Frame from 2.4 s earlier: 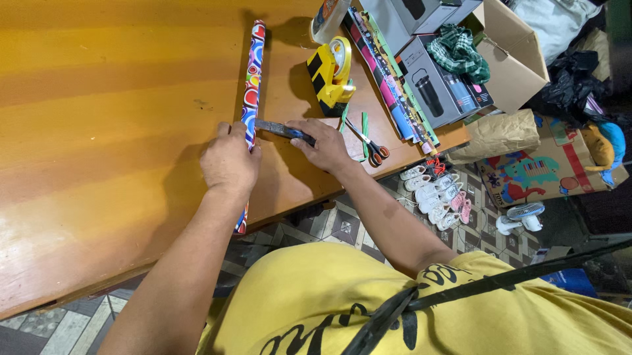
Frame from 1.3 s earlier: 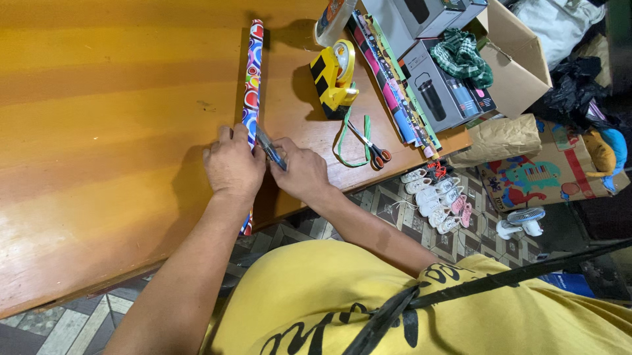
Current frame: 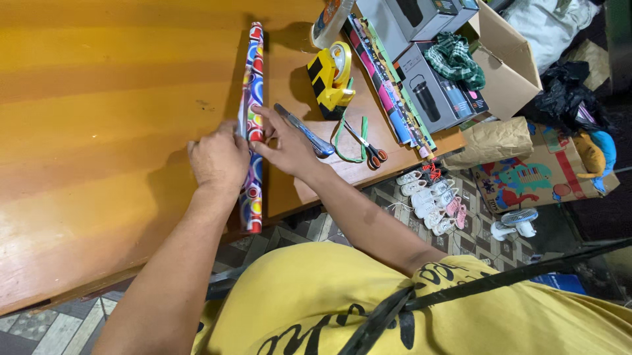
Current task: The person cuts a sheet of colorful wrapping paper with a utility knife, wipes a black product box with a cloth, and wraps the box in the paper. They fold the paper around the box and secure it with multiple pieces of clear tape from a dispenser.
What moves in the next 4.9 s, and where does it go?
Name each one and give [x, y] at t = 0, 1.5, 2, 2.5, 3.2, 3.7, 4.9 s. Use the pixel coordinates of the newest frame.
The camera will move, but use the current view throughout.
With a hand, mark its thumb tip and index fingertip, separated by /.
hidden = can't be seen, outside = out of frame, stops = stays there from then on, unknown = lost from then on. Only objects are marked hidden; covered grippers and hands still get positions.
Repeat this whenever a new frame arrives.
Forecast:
colorful circle-patterned wrapping paper: [254, 123] [223, 107] [200, 104] [168, 117] [148, 100] [114, 105] [166, 81]
left hand: [239, 136]/[237, 130] [228, 131]/[208, 107] [160, 145]/[156, 96] [145, 138]/[76, 84] [206, 140]/[170, 102] [154, 141]/[106, 103] [227, 125]/[243, 90]
right hand: [259, 149]/[258, 113] [261, 120]/[251, 89] [252, 111]/[259, 93] [261, 116]/[260, 90] [234, 120]/[240, 88] [232, 114]/[221, 86] [306, 98]/[342, 79]

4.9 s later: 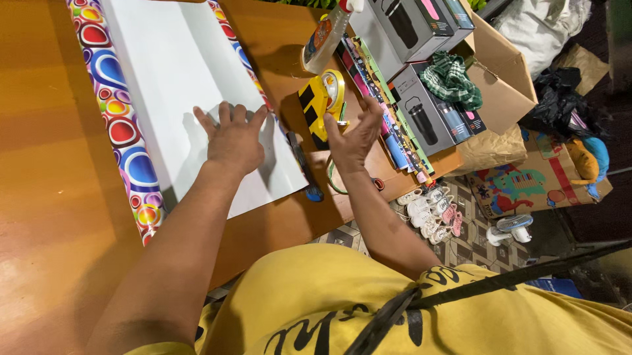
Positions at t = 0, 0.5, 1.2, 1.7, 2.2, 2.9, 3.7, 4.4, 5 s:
colorful circle-patterned wrapping paper: [188, 106] [183, 104] [184, 91] [219, 106] [197, 107] [122, 124] [166, 113] [125, 116] [117, 109]
orange and black scissors: [376, 182] [376, 182] [389, 151] [238, 136] [141, 115] outside [46, 136] outside outside
left hand: [247, 146]/[261, 110] [264, 143]/[260, 116] [250, 125]/[252, 110] [217, 136]/[213, 124] [195, 144]/[177, 133] [17, 161]/[25, 151] [83, 170]/[69, 149] [12, 153]/[4, 127] [196, 111]/[176, 80]
right hand: [324, 116]/[360, 97] [310, 153]/[317, 151] [383, 137]/[384, 136] [253, 125]/[248, 88] [237, 143]/[227, 121] [166, 169]/[169, 136] [223, 147]/[210, 125] [140, 187]/[122, 155] [208, 134]/[195, 121]

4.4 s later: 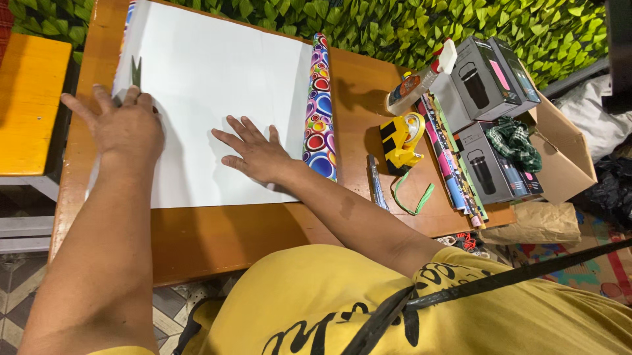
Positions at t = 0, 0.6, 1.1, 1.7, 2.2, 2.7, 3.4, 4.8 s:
colorful circle-patterned wrapping paper: [217, 108] [201, 99] stops
black product box with blue tumbler picture: [496, 165] [496, 165] [496, 165] [496, 165] [474, 153] [474, 155] [477, 139] [283, 94]
green checkered cloth: [512, 145] [512, 145] [512, 145] [512, 145] [514, 138] [519, 151] [542, 151] [301, 114]
left hand: [141, 115]/[140, 95] [286, 108]/[279, 82] [386, 95]/[385, 77] [477, 167]/[478, 158] [476, 161]/[450, 154] [480, 173]/[459, 147] [481, 152]/[455, 119] [294, 122]/[271, 84]
right hand: [223, 162]/[215, 134] [291, 128]/[284, 116] [436, 121]/[437, 114] [487, 143]/[531, 128] [481, 154]/[494, 150] [506, 163]/[508, 160] [516, 152]/[524, 143] [324, 146]/[325, 107]

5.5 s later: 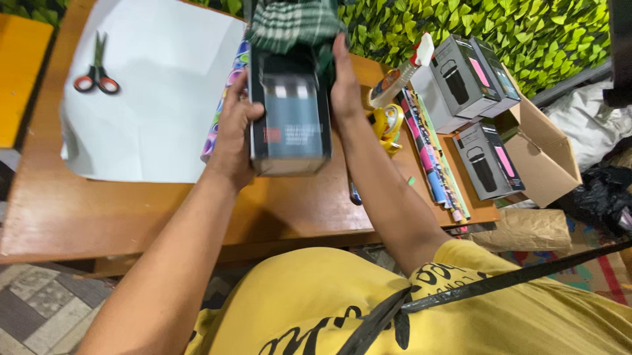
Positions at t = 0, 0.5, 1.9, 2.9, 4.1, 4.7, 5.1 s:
black product box with blue tumbler picture: [288, 99] [306, 75] [318, 67] [345, 104] [329, 147] [333, 131] [285, 51]
green checkered cloth: [296, 28] [331, 25] [349, 106] [379, 51] [340, 87] [339, 79] [328, 106]
left hand: [255, 107]/[252, 69] [282, 83]/[268, 42] [342, 102]/[297, 31] [340, 147]/[347, 74] [340, 145]/[334, 102] [327, 144]/[302, 77] [306, 76]/[259, 73]
right hand: [343, 41]/[312, 31] [359, 63]/[332, 51] [364, 121]/[337, 107] [400, 65]/[384, 68] [336, 133]/[324, 119] [343, 76]/[346, 75] [331, 139]/[335, 125]

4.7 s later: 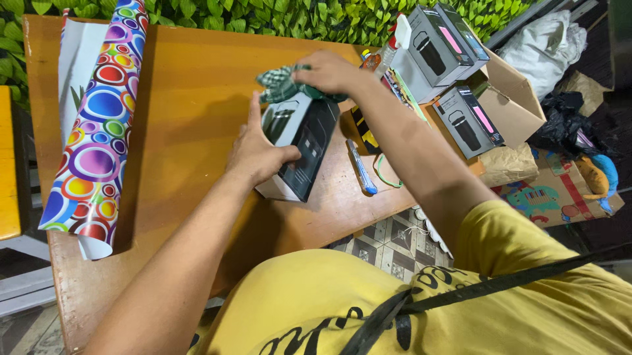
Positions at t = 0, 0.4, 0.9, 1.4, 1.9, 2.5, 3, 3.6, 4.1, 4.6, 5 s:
colorful circle-patterned wrapping paper: [99, 128] [99, 128] [99, 128] [99, 128] [99, 128] [124, 120] [150, 161] [171, 162] [199, 138] [197, 132] [191, 129]
black product box with blue tumbler picture: [296, 143] [224, 68] [270, 71] [318, 75] [314, 92] [269, 91] [206, 89] [148, 81] [150, 61] [271, 101] [267, 95]
green checkered cloth: [291, 83] [284, 122] [356, 91] [363, 148] [415, 161] stops
left hand: [292, 158]/[250, 92] [254, 91]/[203, 95] [310, 102]/[232, 87] [340, 95]/[279, 75] [322, 106]/[280, 80] [161, 139]/[101, 132] [229, 167]/[213, 150] [178, 128]/[154, 120] [181, 107]/[114, 58] [282, 145]/[244, 108] [283, 151]/[271, 106]
right hand: [295, 78]/[299, 75] [295, 154]/[296, 139] [347, 110]/[323, 99] [376, 157]/[387, 142] [362, 138]/[366, 120] [304, 108]/[273, 112] [261, 81]/[222, 96] [238, 111]/[231, 121] [284, 142]/[277, 114] [316, 130]/[311, 110] [318, 125]/[315, 105]

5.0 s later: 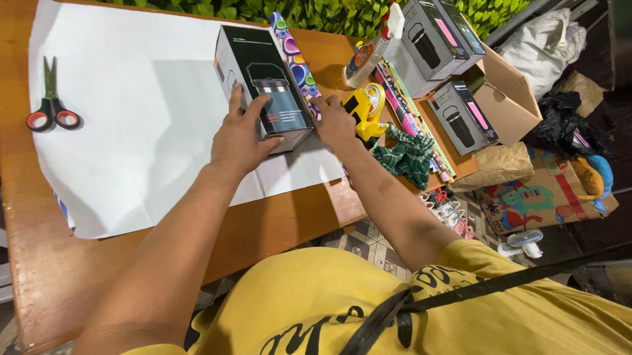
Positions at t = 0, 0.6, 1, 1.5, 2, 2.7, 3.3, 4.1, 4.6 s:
colorful circle-patterned wrapping paper: [183, 120] [193, 119] [193, 118] [191, 112] [181, 97] [184, 119] [214, 113] [215, 111] [198, 122]
black product box with blue tumbler picture: [263, 87] [278, 87] [284, 88] [278, 91] [256, 114] [254, 127] [256, 126] [266, 126] [240, 124]
left hand: [279, 145]/[267, 98] [299, 134]/[284, 95] [301, 135]/[291, 95] [268, 147]/[245, 119] [202, 163]/[208, 130] [240, 151]/[237, 133] [181, 166]/[180, 149] [218, 188]/[213, 152] [213, 109]/[184, 80]
right hand: [316, 119]/[313, 98] [343, 102]/[343, 74] [311, 94]/[314, 87] [310, 106]/[305, 91] [286, 139]/[273, 122] [272, 136]/[276, 128] [264, 140]/[266, 127] [268, 139]/[255, 117] [241, 140]/[230, 120]

